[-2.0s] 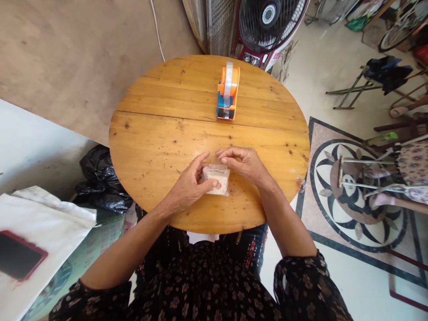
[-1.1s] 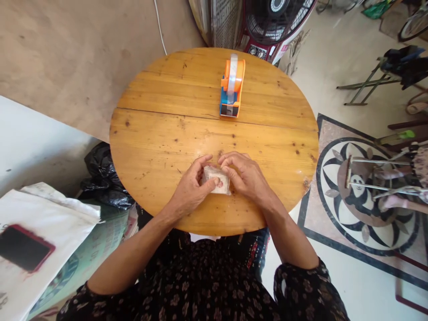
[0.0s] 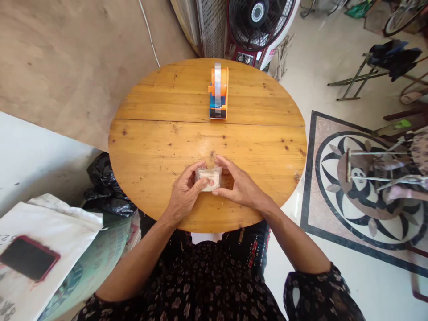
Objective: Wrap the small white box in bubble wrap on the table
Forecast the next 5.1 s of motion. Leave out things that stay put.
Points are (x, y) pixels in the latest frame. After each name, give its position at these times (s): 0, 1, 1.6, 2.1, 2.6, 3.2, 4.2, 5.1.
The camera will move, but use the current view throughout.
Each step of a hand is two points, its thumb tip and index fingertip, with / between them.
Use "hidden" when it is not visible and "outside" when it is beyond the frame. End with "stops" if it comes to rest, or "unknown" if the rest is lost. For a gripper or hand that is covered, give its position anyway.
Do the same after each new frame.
small white box in clear bubble wrap: (209, 178) (217, 171) (217, 172) (216, 172) (217, 173) (217, 173) (218, 172) (212, 169)
left hand: (206, 179)/(203, 164) (210, 183)/(206, 163) (204, 184)/(210, 176) (208, 185)/(207, 168) (213, 182)/(217, 173) (212, 182)/(218, 171) (215, 179)/(218, 172) (215, 177)/(206, 157)
right hand: (212, 194)/(215, 156) (221, 182)/(219, 159) (226, 183)/(224, 163) (224, 183)/(222, 164) (226, 154)/(221, 146) (214, 154)/(214, 156) (217, 158)/(216, 156) (228, 182)/(211, 166)

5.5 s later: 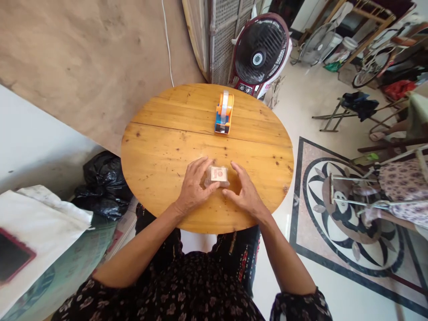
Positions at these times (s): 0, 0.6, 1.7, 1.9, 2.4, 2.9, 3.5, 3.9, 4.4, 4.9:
left hand: (218, 183)/(214, 160) (217, 180)/(216, 163) (204, 183)/(207, 175) (208, 183)/(209, 181) (236, 215)/(243, 205) outside/(310, 308) (267, 232)/(274, 232) (274, 243)/(279, 232) (287, 283)/(284, 275) (240, 247)/(243, 238)
right hand: (225, 190)/(232, 163) (220, 185)/(217, 168) (231, 188)/(233, 172) (229, 186)/(226, 178) (252, 181)/(254, 169) (253, 162)/(258, 153) stops

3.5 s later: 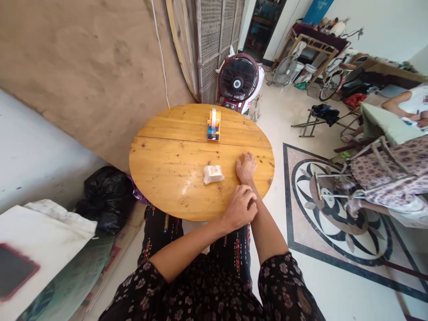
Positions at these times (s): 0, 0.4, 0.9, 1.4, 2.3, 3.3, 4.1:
left hand: (255, 209)/(259, 207) (259, 215)/(262, 206) (271, 242)/(269, 237) (234, 223)/(237, 217) (204, 180)/(202, 168) (195, 157)/(203, 152) (208, 176)/(210, 159)
right hand: (240, 162)/(242, 155) (240, 162)/(242, 155) (240, 163)/(242, 155) (239, 162)/(241, 155) (236, 157)/(236, 154) (235, 158)/(222, 153) (218, 169)/(217, 166)

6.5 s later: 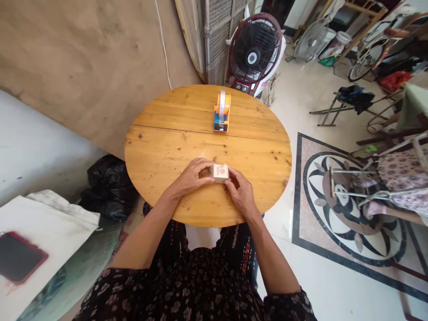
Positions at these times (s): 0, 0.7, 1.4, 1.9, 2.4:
left hand: (215, 180)/(217, 166) (210, 178)/(213, 172) (210, 176)/(212, 172) (209, 175)/(213, 172) (211, 175)/(214, 177)
right hand: (226, 181)/(226, 168) (225, 190)/(226, 172) (237, 172)/(232, 159) (236, 173)/(233, 160) (231, 171)/(229, 158)

